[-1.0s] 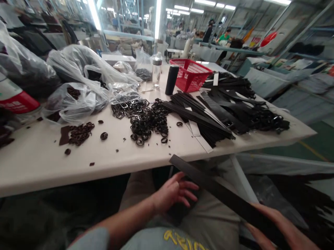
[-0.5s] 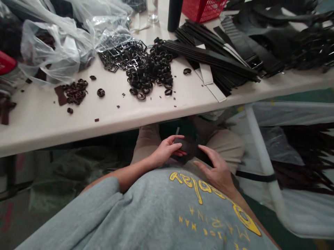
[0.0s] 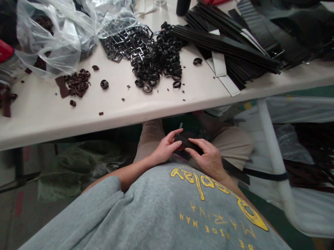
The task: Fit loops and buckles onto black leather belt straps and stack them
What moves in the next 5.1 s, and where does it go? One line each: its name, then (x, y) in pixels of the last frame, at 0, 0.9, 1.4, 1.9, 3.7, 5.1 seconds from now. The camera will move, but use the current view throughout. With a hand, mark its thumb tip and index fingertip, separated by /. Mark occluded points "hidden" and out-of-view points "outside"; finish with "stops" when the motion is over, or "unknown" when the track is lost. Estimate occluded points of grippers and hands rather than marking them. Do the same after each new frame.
black leather belt strap: (230, 167) (192, 150) (204, 149) (217, 148) (219, 151) hidden
small black belt loop: (148, 89) (148, 89) (148, 89) (155, 86) (210, 145) hidden
left hand: (183, 143)/(183, 130) (191, 148)/(189, 148) (144, 97)/(144, 101) (157, 92)/(157, 93) (209, 143)/(217, 141) (119, 57)/(116, 53)

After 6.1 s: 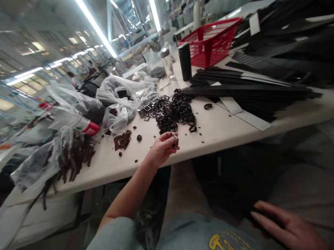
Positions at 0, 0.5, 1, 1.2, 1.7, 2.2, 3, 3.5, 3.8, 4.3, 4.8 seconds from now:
black leather belt strap: (264, 214) (260, 217) (253, 203) (256, 201) (270, 200) (274, 200) (272, 202) (264, 203) (265, 207) (266, 213) (278, 226)
metal belt buckle: (175, 140) (221, 169) (233, 175) (239, 176) (248, 181) (252, 188) (261, 199) (256, 199) (257, 202) (256, 200) (265, 202)
left hand: (177, 136)/(175, 135) (223, 161)/(218, 159) (236, 169)/(227, 161) (241, 171)/(233, 171) (242, 176)/(238, 177) (251, 186)/(248, 189) (265, 197)/(253, 184) (254, 187)/(248, 184) (255, 190)/(248, 186) (251, 190)/(253, 183) (264, 200)/(263, 186)
right hand: (252, 213)/(254, 216) (248, 216)/(252, 232) (243, 200)/(238, 206) (246, 197)/(238, 200) (256, 195)/(248, 195) (261, 194)/(252, 193) (264, 203)/(259, 208) (258, 203)/(253, 206) (259, 205)/(253, 208) (254, 199)/(257, 211) (259, 199)/(261, 211)

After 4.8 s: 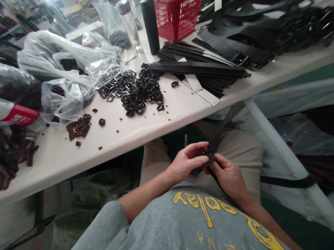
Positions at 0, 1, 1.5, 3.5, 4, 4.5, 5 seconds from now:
black leather belt strap: (214, 172) (246, 198) (277, 143) (224, 145) (221, 158) (217, 172) (212, 160)
small black belt loop: hidden (234, 192) (256, 158) (227, 165) hidden hidden hidden
metal belt buckle: (209, 158) (208, 183) (238, 172) hidden hidden hidden hidden
small black belt loop: (160, 108) (160, 108) (160, 108) (160, 108) (163, 108) (166, 108) (196, 150)
left hand: (208, 157)/(208, 148) (204, 185)/(209, 185) (242, 179)/(233, 177) (246, 189)/(240, 163) (166, 115)/(166, 113) (168, 110)/(167, 112) (199, 145)/(195, 148)
right hand: (205, 158)/(206, 165) (271, 205)/(288, 217) (300, 149)/(287, 146) unknown

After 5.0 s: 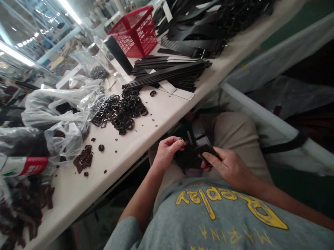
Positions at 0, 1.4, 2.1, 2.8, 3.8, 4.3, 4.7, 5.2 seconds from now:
black leather belt strap: (201, 149) (201, 148) (203, 142) (194, 138) (185, 141) (192, 138) stops
small black belt loop: (184, 145) (195, 157) (203, 153) (198, 145) hidden hidden (202, 152) hidden
left hand: (184, 140)/(184, 144) (206, 161)/(205, 160) (209, 157)/(204, 161) (190, 143)/(198, 145) (203, 150)/(208, 154) unknown
right hand: (202, 153)/(204, 163) (199, 166)/(199, 166) (206, 153)/(205, 163) (204, 159)/(205, 170) (199, 161)/(198, 166) (202, 160)/(202, 168) (200, 160)/(204, 169) (197, 162)/(201, 169)

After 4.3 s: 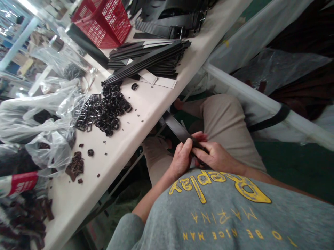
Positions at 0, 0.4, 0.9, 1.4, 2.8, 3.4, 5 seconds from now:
black leather belt strap: (177, 129) (178, 127) (176, 128) (182, 133) hidden (169, 2) (169, 2)
black leather belt strap: hidden hidden hidden hidden hidden (140, 61) (231, 116)

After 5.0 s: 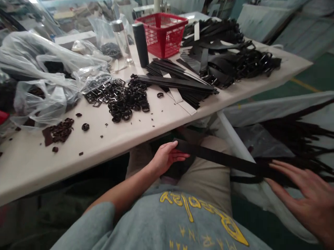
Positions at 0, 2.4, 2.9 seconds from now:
black leather belt strap: (232, 162) (204, 162) (243, 183)
small black belt loop: hidden (145, 110) (185, 146)
left hand: (179, 142)/(183, 146) (147, 112)/(148, 113) (185, 143)/(179, 148)

